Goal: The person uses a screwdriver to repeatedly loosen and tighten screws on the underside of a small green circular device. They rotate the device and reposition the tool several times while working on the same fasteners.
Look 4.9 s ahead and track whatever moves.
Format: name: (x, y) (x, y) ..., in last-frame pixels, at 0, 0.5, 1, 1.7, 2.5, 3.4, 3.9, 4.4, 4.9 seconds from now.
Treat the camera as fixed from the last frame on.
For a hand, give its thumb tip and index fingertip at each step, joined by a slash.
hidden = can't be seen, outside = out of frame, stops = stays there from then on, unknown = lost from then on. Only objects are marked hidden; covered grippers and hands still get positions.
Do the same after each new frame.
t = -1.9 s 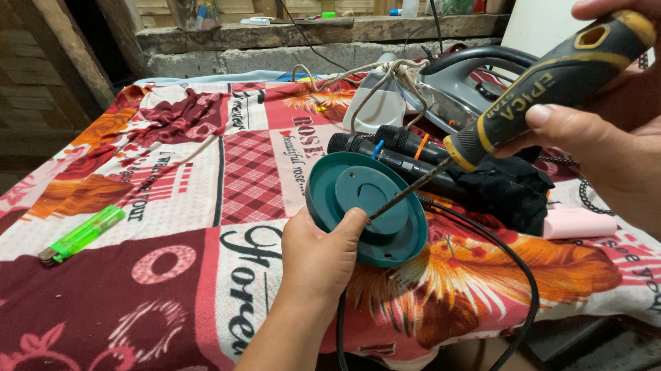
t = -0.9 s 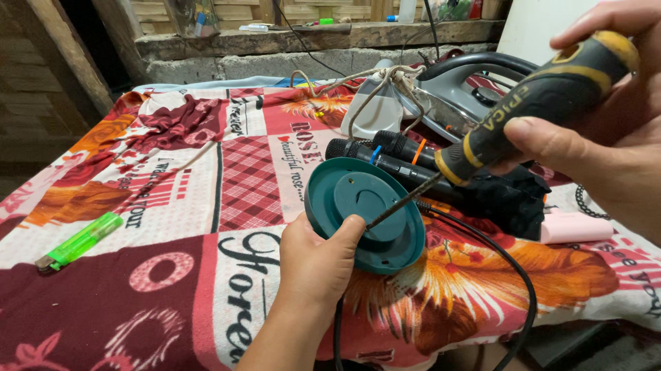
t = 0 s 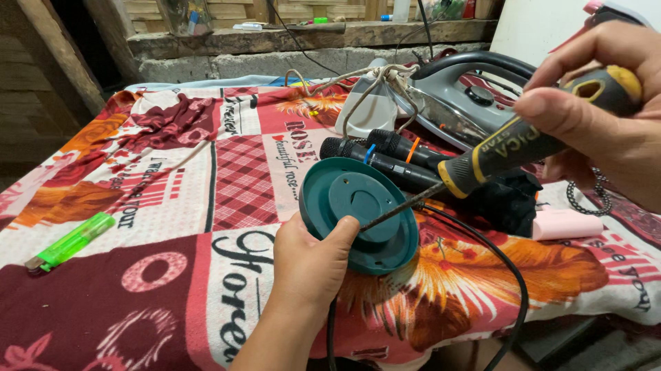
black and yellow screwdriver: (504, 149) (501, 146) (500, 151) (502, 153) (491, 147) (491, 148) (486, 149) (488, 152) (498, 153)
right hand: (530, 105)/(539, 75) (531, 100)/(544, 44) (540, 103)/(544, 86) (517, 155)/(529, 104) (508, 113)/(524, 70) (514, 154)/(511, 105) (497, 115)/(534, 115) (495, 120)/(525, 118) (514, 161)/(505, 116)

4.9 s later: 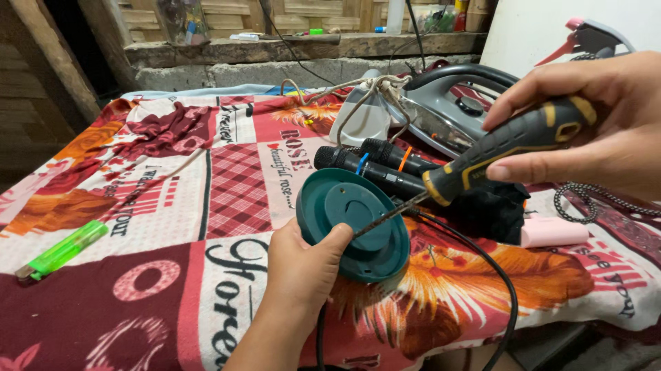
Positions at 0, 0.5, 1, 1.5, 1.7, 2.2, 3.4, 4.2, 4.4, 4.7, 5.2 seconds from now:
green round kettle base with black cord: (353, 225) (354, 224) (352, 226) (353, 226) (355, 225) (386, 256) (372, 278) (377, 287) (375, 286) (368, 289) (366, 285)
black and yellow screwdriver: (482, 163) (490, 169) (484, 183) (478, 184) (488, 193) (450, 156) (412, 241) stops
left hand: (347, 229)/(346, 221) (350, 223)/(348, 208) (348, 231)/(345, 224) (351, 230)/(346, 213) (350, 236)/(346, 221) (355, 246)/(363, 253) (353, 250)/(354, 242) (353, 246)/(360, 244) (354, 251)/(357, 243) (352, 248)/(349, 255) (349, 247)/(348, 256)
right hand: (497, 170)/(488, 128) (501, 183)/(495, 133) (494, 166)/(512, 148) (495, 193)/(511, 166) (510, 188)/(524, 176) (479, 179)/(478, 156) (372, 248)/(342, 212) (381, 245)/(354, 213) (386, 251)/(353, 210) (350, 183)/(338, 176) (292, 206)/(288, 200)

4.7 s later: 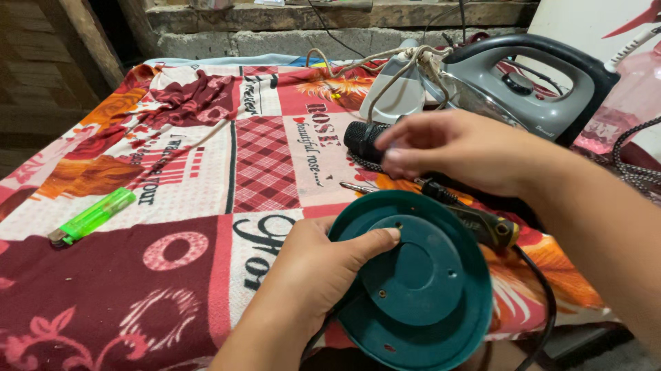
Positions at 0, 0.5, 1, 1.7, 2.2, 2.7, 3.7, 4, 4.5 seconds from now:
green round kettle base with black cord: (410, 278) (407, 272) (407, 269) (410, 269) (412, 269) (400, 256) (385, 226) stops
black and yellow screwdriver: (454, 215) (454, 215) (454, 215) hidden hidden (457, 209) (546, 135) (547, 136) (578, 112)
small metal screw: (329, 177) (319, 182) (400, 218) (401, 219) (405, 219) (391, 208) (378, 183) (378, 183) (385, 182)
left hand: (395, 233)/(389, 238) (390, 231)/(386, 240) (392, 222)/(388, 231) (400, 223)/(394, 230) (403, 225)/(395, 229) (386, 211)/(380, 216) (374, 187)/(356, 194) (375, 187)/(357, 196) (382, 185)/(362, 189)
right hand: (393, 159)/(377, 152) (323, 182)/(318, 176) (414, 214)/(400, 183) (407, 216)/(391, 178) (407, 208)/(399, 162) (458, 233)/(445, 198) (578, 133)/(564, 105) (580, 136)/(568, 108) (607, 136)/(583, 92)

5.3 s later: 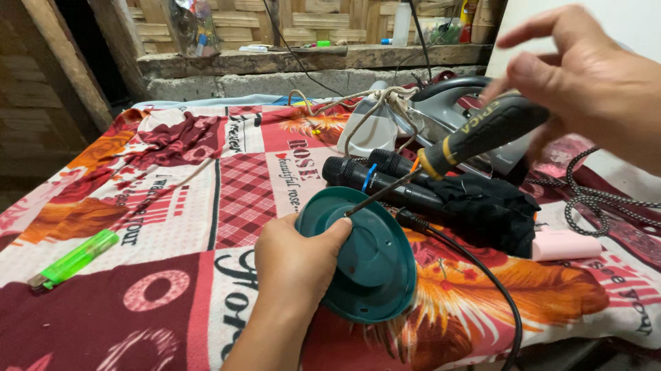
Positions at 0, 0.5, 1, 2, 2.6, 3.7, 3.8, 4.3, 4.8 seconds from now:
right hand: (490, 93)/(497, 53) (517, 86)/(519, 57) (502, 104)/(511, 63) (500, 123)/(494, 87) (485, 125)/(496, 98) (480, 110)/(495, 87) (494, 101)/(522, 108) (477, 110)/(502, 113) (492, 120)/(512, 106)

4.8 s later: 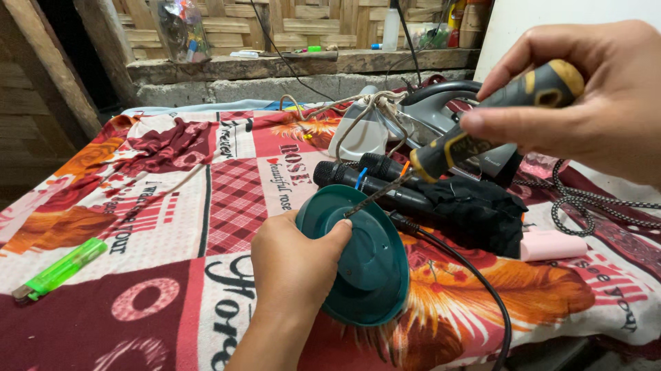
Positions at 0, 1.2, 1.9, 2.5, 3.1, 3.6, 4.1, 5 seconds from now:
green round kettle base with black cord: (352, 256) (359, 250) (368, 236) (349, 243) (369, 243) (368, 306) (336, 295) (352, 281)
black and yellow screwdriver: (462, 141) (496, 154) (514, 149) (432, 219) hidden hidden (391, 249) (391, 249)
small metal screw: (345, 215) (356, 210) (369, 197) (316, 212) (336, 212) (389, 346) (365, 299) hidden
left hand: (347, 218)/(333, 226) (357, 214)/(334, 219) (365, 208)/(336, 208) (313, 226)/(317, 214) (341, 231)/(332, 216) (362, 273)/(361, 254) (326, 251)/(319, 257) (349, 245)/(330, 246)
right hand: (483, 122)/(502, 108) (507, 185)/(507, 133) (540, 145)/(551, 131) (415, 236)/(412, 213) (402, 223)/(381, 195) (380, 276)/(345, 246) (315, 213)/(309, 203) (356, 244)/(356, 229)

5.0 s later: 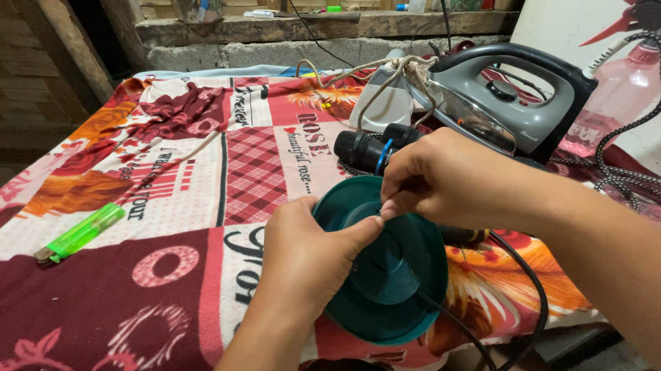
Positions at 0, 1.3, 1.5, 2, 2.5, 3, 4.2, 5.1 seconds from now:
green round kettle base with black cord: (380, 260) (384, 258) (362, 258) (358, 255) (362, 249) (363, 247) stops
black and yellow screwdriver: (450, 233) (450, 233) (434, 225) (529, 109) (545, 121) (560, 114) (564, 98) (555, 102)
small metal screw: hidden (418, 268) (396, 265) (392, 261) (395, 254) (396, 253) (398, 254) (401, 257)
small metal screw: (382, 215) (381, 209) (357, 210) (350, 207) (355, 201) (357, 200) (360, 199) (364, 198)
left hand: (378, 221)/(355, 221) (382, 215)/(360, 216) (359, 215)/(344, 215) (354, 209)/(339, 213) (355, 208)/(333, 216) (356, 207)/(332, 215) (362, 206)/(332, 214) (363, 206)/(334, 215)
right hand: (385, 220)/(385, 204) (411, 184)/(422, 179) (442, 240)/(438, 212) (541, 104)/(526, 95) (555, 103)/(545, 90) (548, 113)/(558, 63) (590, 61)/(588, 20) (599, 20)/outside

